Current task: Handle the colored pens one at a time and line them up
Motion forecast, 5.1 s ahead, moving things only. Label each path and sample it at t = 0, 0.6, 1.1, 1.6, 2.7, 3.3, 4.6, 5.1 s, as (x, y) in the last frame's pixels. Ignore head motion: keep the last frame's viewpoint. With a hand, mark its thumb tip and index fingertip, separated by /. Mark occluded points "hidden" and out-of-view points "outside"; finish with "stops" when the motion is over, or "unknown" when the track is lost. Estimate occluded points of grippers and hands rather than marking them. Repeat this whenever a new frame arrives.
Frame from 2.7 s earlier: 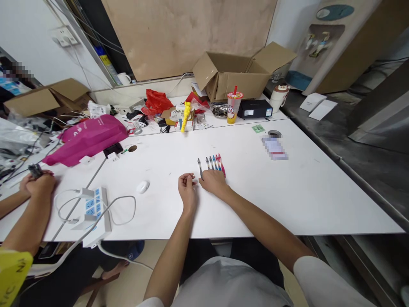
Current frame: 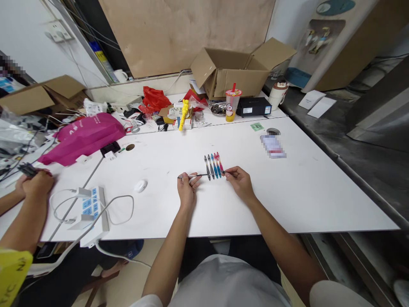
left hand: (185, 171)/(187, 175) (190, 172)/(191, 176) (187, 171)/(189, 175) (189, 171)/(190, 175) (192, 171)/(194, 175) (193, 172)/(194, 175) (199, 173)/(198, 176) (200, 174)/(199, 177)
right hand: (226, 174)/(227, 173) (216, 180)/(216, 180) (219, 178)/(219, 180) (219, 179)/(218, 180) (220, 178)/(218, 178) (218, 181)/(217, 180) (215, 181)/(216, 185) (215, 181)/(215, 188)

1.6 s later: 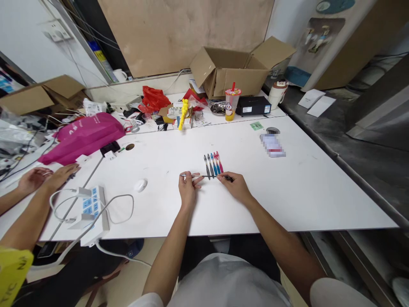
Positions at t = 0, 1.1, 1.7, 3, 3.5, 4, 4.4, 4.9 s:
left hand: (189, 171)/(190, 174) (191, 171)/(193, 174) (192, 171)/(194, 174) (199, 172)/(198, 176) (199, 173)/(198, 176) (200, 174)/(199, 176) (196, 173)/(191, 169) (200, 175)/(190, 167)
right hand: (218, 178)/(218, 179) (220, 177)/(218, 177) (218, 180)/(217, 179) (215, 180)/(215, 184) (215, 180)/(215, 187) (214, 181)/(217, 192) (216, 179)/(213, 184) (215, 182)/(214, 186)

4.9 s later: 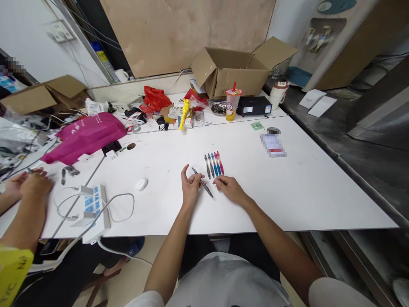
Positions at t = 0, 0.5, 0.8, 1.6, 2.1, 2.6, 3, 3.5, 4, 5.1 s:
black gel pen: (208, 167) (208, 167) (208, 166) (201, 172) (202, 178) stops
black gel pen: (203, 182) (200, 179) (200, 169) stops
left hand: (201, 174)/(191, 167) (202, 168)/(196, 163) (201, 162)/(198, 158) (199, 162)/(201, 165) (199, 172)/(201, 177) (199, 172)/(201, 176) (198, 172)/(200, 176) (197, 172)/(199, 177) (188, 171)/(191, 175) (192, 171)/(194, 176)
right hand: (215, 181)/(214, 186) (212, 181)/(207, 178) (210, 178)/(205, 173) (216, 177)/(212, 175) (213, 183)/(212, 185) (215, 181)/(215, 175) (214, 181)/(211, 179) (214, 181)/(211, 180) (220, 179)/(217, 178) (217, 180)/(217, 181)

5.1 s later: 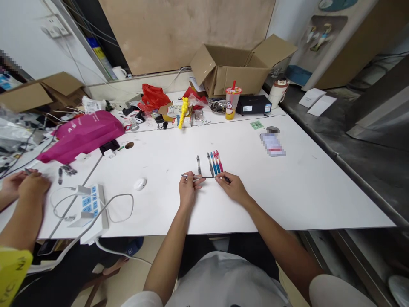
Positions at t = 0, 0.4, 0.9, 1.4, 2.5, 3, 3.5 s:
left hand: (191, 171)/(193, 175) (181, 171)/(185, 174) (192, 171)/(194, 175) (193, 171)/(194, 175) (199, 173)/(197, 176) stops
right hand: (216, 179)/(216, 180) (223, 175)/(222, 177) (220, 176)/(217, 177) (215, 182)/(214, 180) (214, 182)/(214, 183) (213, 181)/(215, 188) (212, 183)/(214, 190)

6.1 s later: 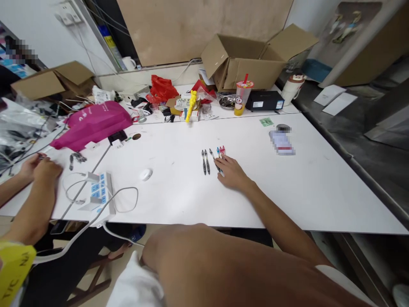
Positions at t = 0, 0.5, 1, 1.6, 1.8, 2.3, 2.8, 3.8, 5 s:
dark blue gel pen: (215, 160) (215, 160) (217, 155) (209, 171) (211, 173) (211, 172) (211, 172) (207, 168) (210, 170)
right hand: (219, 173)/(213, 162) (215, 164)/(217, 159) (222, 161)/(223, 163) (218, 173)/(218, 179) (218, 178)/(219, 180) (218, 176)/(219, 171) (218, 176)/(217, 171) (230, 170)/(227, 171) (222, 171)/(222, 174)

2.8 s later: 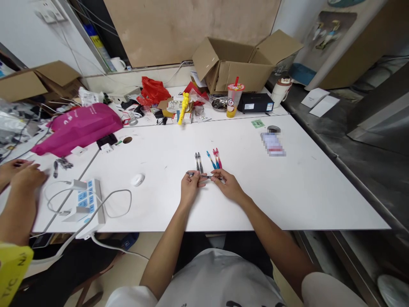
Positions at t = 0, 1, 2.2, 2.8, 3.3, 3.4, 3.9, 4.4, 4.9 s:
left hand: (199, 171)/(199, 174) (183, 168)/(184, 172) (189, 168)/(190, 172) (192, 169)/(192, 172) (195, 169)/(195, 172) (197, 170)/(197, 172) stops
right hand: (212, 179)/(211, 174) (224, 174)/(221, 174) (216, 174)/(216, 178) (216, 177)/(214, 175) (214, 180)/(210, 173) (213, 180)/(211, 175) (213, 180)/(211, 177) (213, 180)/(213, 180) (214, 178)/(213, 181)

